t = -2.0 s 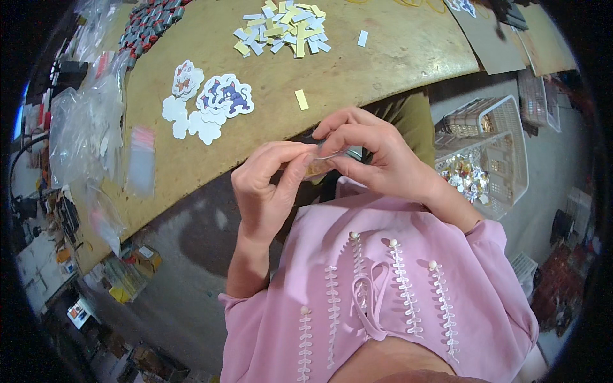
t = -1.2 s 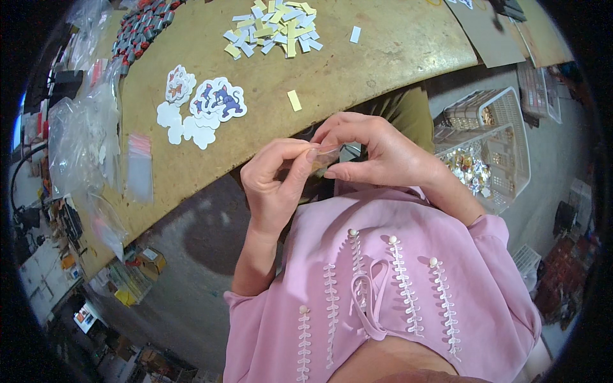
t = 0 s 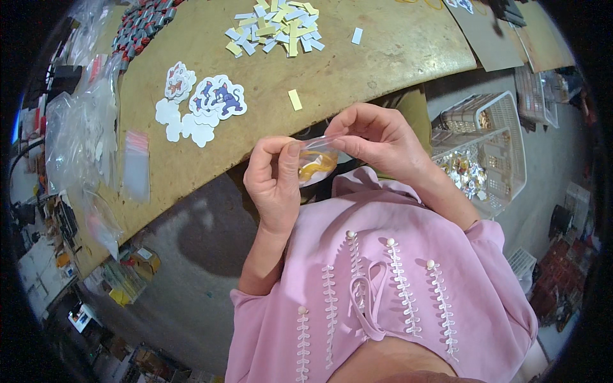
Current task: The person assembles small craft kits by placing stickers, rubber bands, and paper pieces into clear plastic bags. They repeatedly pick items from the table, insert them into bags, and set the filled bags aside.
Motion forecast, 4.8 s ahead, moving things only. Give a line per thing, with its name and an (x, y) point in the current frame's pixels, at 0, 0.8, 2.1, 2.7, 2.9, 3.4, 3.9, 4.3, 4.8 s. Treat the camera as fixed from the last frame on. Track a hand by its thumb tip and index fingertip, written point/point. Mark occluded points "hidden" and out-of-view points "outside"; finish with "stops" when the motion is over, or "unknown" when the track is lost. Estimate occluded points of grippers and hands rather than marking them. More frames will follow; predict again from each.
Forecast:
small clear zip bag: hidden hidden (239, 156) (311, 151) (321, 145) (312, 152) (312, 181) (317, 175) (317, 162)
left hand: (293, 144)/(294, 147) (311, 163)/(308, 162) (226, 168)/(218, 166) (321, 179)/(310, 165) (318, 175)/(312, 169) (314, 179)/(312, 178) (280, 176)/(271, 158) (237, 108)/(223, 93) (233, 112)/(224, 103)
right hand: (335, 139)/(330, 137) (337, 150)/(339, 145) (356, 152)/(356, 143) (320, 171)/(329, 180) (316, 164)/(330, 175) (326, 150)/(337, 168) (340, 183)/(325, 177) (342, 178)/(333, 172) (345, 170)/(329, 164)

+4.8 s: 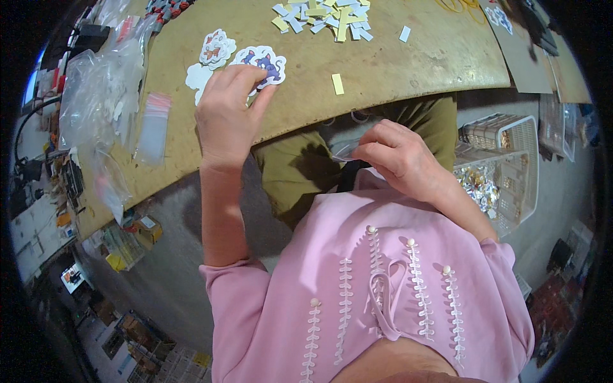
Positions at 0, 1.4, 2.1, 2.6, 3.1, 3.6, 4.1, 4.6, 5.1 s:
small clear zip bag: (347, 150) (341, 147) (344, 157) (348, 158) (336, 162) (336, 159) (337, 156) (326, 137) (336, 140)
purple cat sticker: (269, 68) (334, 132) (335, 154) hidden hidden hidden hidden hidden hidden
small white cartoon sticker: hidden hidden hidden hidden hidden hidden (185, 94) (317, 165) hidden
left hand: (269, 87)/(261, 76) (316, 144)/(306, 135) (321, 166)/(327, 153) (333, 176)/(331, 164) (210, 105)/(200, 95) (212, 101)/(201, 95) (184, 98)/(178, 86) (310, 169)/(313, 152) (321, 161)/(328, 141)
right hand: (372, 163)/(359, 154) (363, 157)/(347, 145) (354, 176)/(338, 163) (368, 176)/(348, 166) (362, 178)/(350, 168) (363, 173)/(352, 166) (363, 171)/(353, 162) (351, 170)/(344, 153) (353, 168)/(346, 151)

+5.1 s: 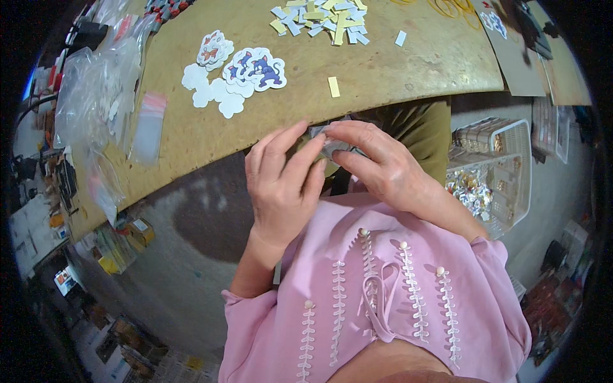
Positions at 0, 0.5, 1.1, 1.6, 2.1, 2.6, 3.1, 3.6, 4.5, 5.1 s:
small clear zip bag: (330, 142) (335, 144) (348, 135) (369, 128) (362, 129) (390, 120) (385, 132) (379, 131) (402, 118) (387, 123)
white paper strip: (400, 38) (400, 38) (400, 38) (400, 38) (400, 38) (400, 38) (400, 38) (400, 38) (415, 69) hidden
small gray and red clip: hidden hidden (211, 0) (372, 121) hidden hidden hidden hidden hidden hidden
left hand: (315, 163)/(323, 143) (248, 72)/(247, 55) outside (344, 133)/(364, 114) outside outside (347, 101)/(347, 87) (320, 100)/(316, 92) (391, 79)/(390, 66) (380, 67)/(388, 56)
right hand: (347, 170)/(341, 153) (359, 166)/(351, 151) (373, 158)/(366, 145) (373, 150)/(368, 134) (384, 163)/(382, 141) (407, 141)/(406, 126) (396, 163)/(395, 146) (388, 170)/(387, 149) (404, 161)/(419, 129) (395, 162)/(406, 132)

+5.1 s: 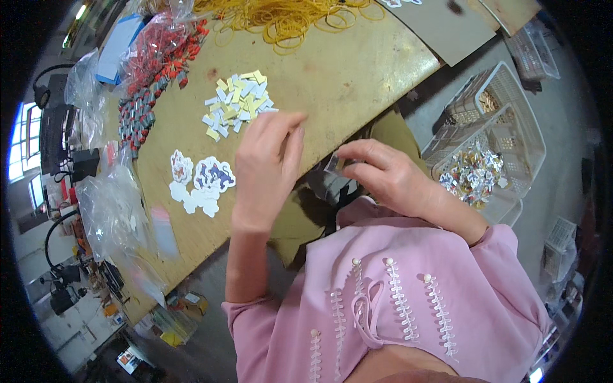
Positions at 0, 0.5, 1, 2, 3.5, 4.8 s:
small clear zip bag: (333, 170) (343, 170) (337, 172) (338, 175) (337, 179) (312, 213)
bunch of yellow rubber bands: (284, 38) (294, 46) (269, 61) (281, 65) (276, 124) (302, 191)
loose yellow rubber bands: hidden (295, 47) (282, 64) (289, 71) stops
left hand: (297, 131)/(299, 117) (289, 65)/(284, 56) (250, 48)/(249, 45) (276, 64)/(270, 54) (272, 130)/(266, 100) (298, 205)/(292, 194)
right hand: (357, 199)/(352, 171) (365, 186)/(361, 169) (361, 180)/(355, 169) (360, 185)/(353, 176) (358, 185)/(353, 179) (324, 214)/(308, 206)

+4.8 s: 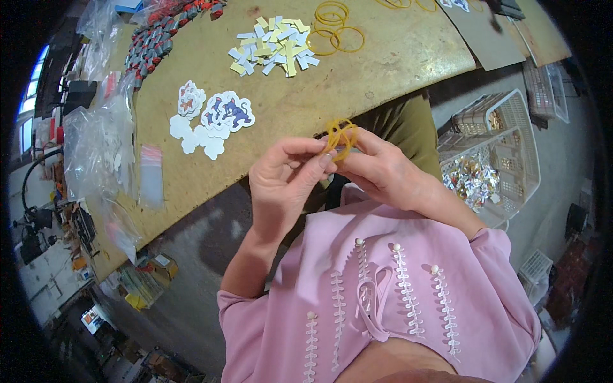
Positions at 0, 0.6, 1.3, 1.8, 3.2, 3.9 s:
small clear zip bag: (330, 172) (333, 171) (318, 175) (323, 159) (351, 156) hidden
bunch of yellow rubber bands: (340, 138) (319, 169) (319, 179) (322, 157) (355, 159) hidden
left hand: (323, 158)/(319, 144) (323, 194)/(313, 188) (318, 195)/(315, 176) (309, 175)/(300, 148) (321, 175)/(316, 176) (152, 170)/(151, 176)
right hand: (342, 177)/(329, 163) (341, 193)/(328, 183) (333, 190)/(327, 177) (339, 163)/(338, 160) (370, 139)/(367, 136) (446, 127)/(448, 128)

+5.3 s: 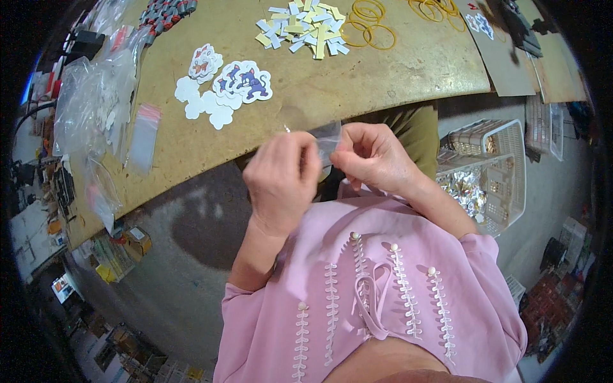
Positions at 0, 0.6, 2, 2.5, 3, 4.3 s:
small clear zip bag: (325, 142) (332, 189) (322, 151) (328, 155) (322, 165) (309, 154)
purple cat sticker: (255, 84) (255, 84) (326, 155) (334, 156) hidden hidden
small white cartoon sticker: (221, 117) (221, 117) (221, 117) (221, 117) (221, 117) (276, 150)
left hand: (309, 148)/(307, 145) (319, 196)/(313, 193) (310, 164)/(308, 158) (311, 173)/(318, 163) (279, 155)/(272, 137) (269, 156)/(266, 145)
right hand: (327, 157)/(342, 166) (342, 199)/(330, 180) (343, 176)/(330, 165) (336, 179)/(328, 168) (344, 181)/(333, 171) (330, 174)/(325, 162)

